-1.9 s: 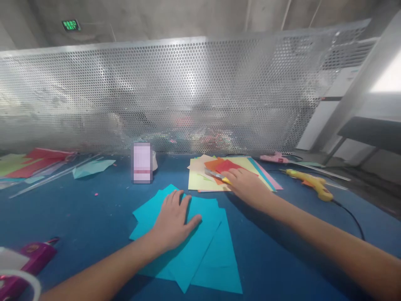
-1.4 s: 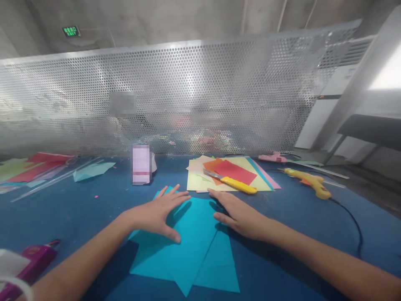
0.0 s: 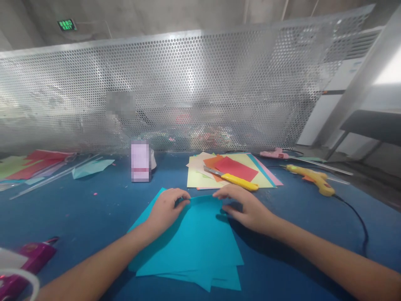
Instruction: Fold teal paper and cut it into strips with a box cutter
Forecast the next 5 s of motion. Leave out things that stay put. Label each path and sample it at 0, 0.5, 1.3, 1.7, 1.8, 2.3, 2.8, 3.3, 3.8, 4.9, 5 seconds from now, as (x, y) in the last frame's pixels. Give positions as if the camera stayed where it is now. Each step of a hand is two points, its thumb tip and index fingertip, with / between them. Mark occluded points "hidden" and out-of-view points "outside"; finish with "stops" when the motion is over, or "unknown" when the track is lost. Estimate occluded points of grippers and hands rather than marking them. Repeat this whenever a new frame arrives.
teal paper sheet: (191, 232) (188, 229) (189, 229) (199, 213) (200, 213) (195, 211) (193, 219) (192, 220) (194, 219) stops
left hand: (188, 201)/(190, 202) (183, 198)/(187, 198) (184, 200)/(190, 201) (199, 220)/(203, 211) (199, 219)/(203, 212) (188, 221)/(187, 210) (188, 213)/(187, 209) (186, 211)/(187, 209) (194, 220)/(193, 204) (193, 226)/(193, 204) (193, 226)/(193, 204)
right hand: (226, 207)/(214, 201) (223, 226)/(215, 230) (219, 209)/(214, 194) (225, 199)/(217, 194) (223, 201)/(216, 198) (210, 222)/(206, 222) (208, 229)/(201, 228) (208, 240)/(198, 233) (208, 245)/(195, 237) stops

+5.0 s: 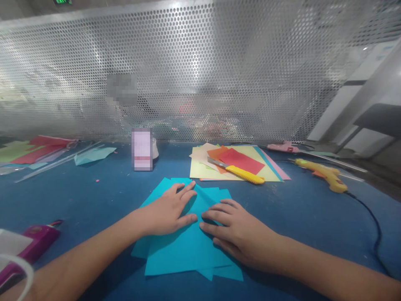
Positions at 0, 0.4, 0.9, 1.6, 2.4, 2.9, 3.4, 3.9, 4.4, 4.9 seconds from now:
teal paper sheet: (199, 209) (199, 209) (203, 210) (205, 210) (210, 209) (208, 211) (211, 214) (211, 217) stops
right hand: (214, 239)/(199, 229) (217, 237)/(201, 224) (227, 219)/(213, 215) (232, 222)/(217, 217) (240, 208)/(225, 201) (234, 218)/(218, 214) stops

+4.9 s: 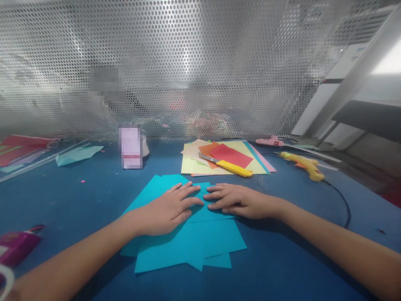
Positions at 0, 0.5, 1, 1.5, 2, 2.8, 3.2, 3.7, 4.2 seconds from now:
right hand: (222, 212)/(206, 209) (224, 213)/(207, 208) (224, 215)/(209, 211) (225, 216)/(212, 213) (225, 217)/(212, 214) (226, 220)/(213, 214) (229, 216)/(214, 213) (237, 221)/(217, 212) (237, 221)/(212, 204)

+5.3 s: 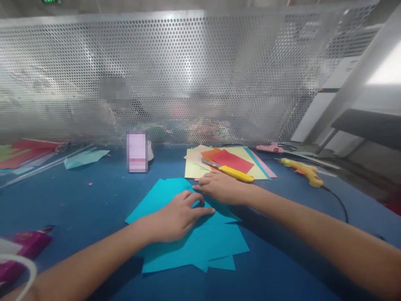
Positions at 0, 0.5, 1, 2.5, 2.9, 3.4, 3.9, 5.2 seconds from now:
teal paper sheet: (208, 207) (209, 204) (209, 207) (212, 210) (204, 212) (188, 211) (184, 201) (198, 222)
left hand: (201, 216)/(216, 212) (200, 213)/(216, 210) (200, 212)/(216, 210) (210, 220)/(211, 200) (190, 207)/(204, 194) (188, 181)/(187, 188) (178, 179)/(186, 183) (196, 204)/(205, 207)
right hand: (202, 194)/(195, 192) (192, 187)/(186, 183) (217, 201)/(209, 202) (218, 209)/(205, 186) (220, 221)/(201, 197) (219, 200)/(205, 177) (221, 207)/(205, 181) (221, 216)/(210, 214)

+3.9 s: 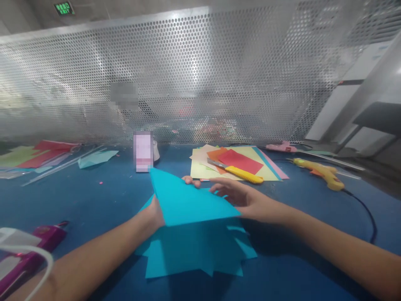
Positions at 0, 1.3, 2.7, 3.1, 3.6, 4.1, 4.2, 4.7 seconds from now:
teal paper sheet: (188, 203) (203, 225) (202, 211) (203, 209) (203, 210) (206, 208) (207, 207) (204, 208)
left hand: (182, 180)/(190, 185) (201, 206)/(211, 209) (197, 206)/(204, 206) (202, 202)/(205, 190) (199, 204)/(201, 202) stops
right hand: (227, 210)/(210, 182) (227, 220)/(216, 217) (211, 199)/(224, 201) (211, 198)/(221, 201) (211, 199)/(220, 201) (217, 188)/(214, 184) (221, 187)/(215, 187) (225, 205)/(210, 208)

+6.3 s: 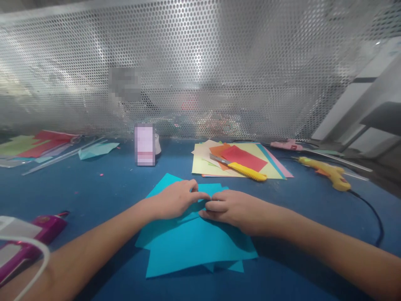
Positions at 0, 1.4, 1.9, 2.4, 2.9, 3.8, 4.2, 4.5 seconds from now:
teal paper sheet: (197, 207) (195, 207) (194, 207) (189, 209) (193, 208) (194, 208) (188, 210) (183, 213)
left hand: (196, 201)/(208, 198) (198, 198)/(205, 198) (194, 200)/(204, 197) (194, 203)/(203, 199) (197, 199)/(201, 194) (195, 197)/(204, 197) stops
right hand: (218, 218)/(201, 217) (221, 217)/(202, 213) (222, 217)/(199, 215) (209, 226)/(184, 221) (219, 216)/(195, 209) (218, 220)/(200, 217) (210, 227)/(188, 222) (202, 231)/(179, 227)

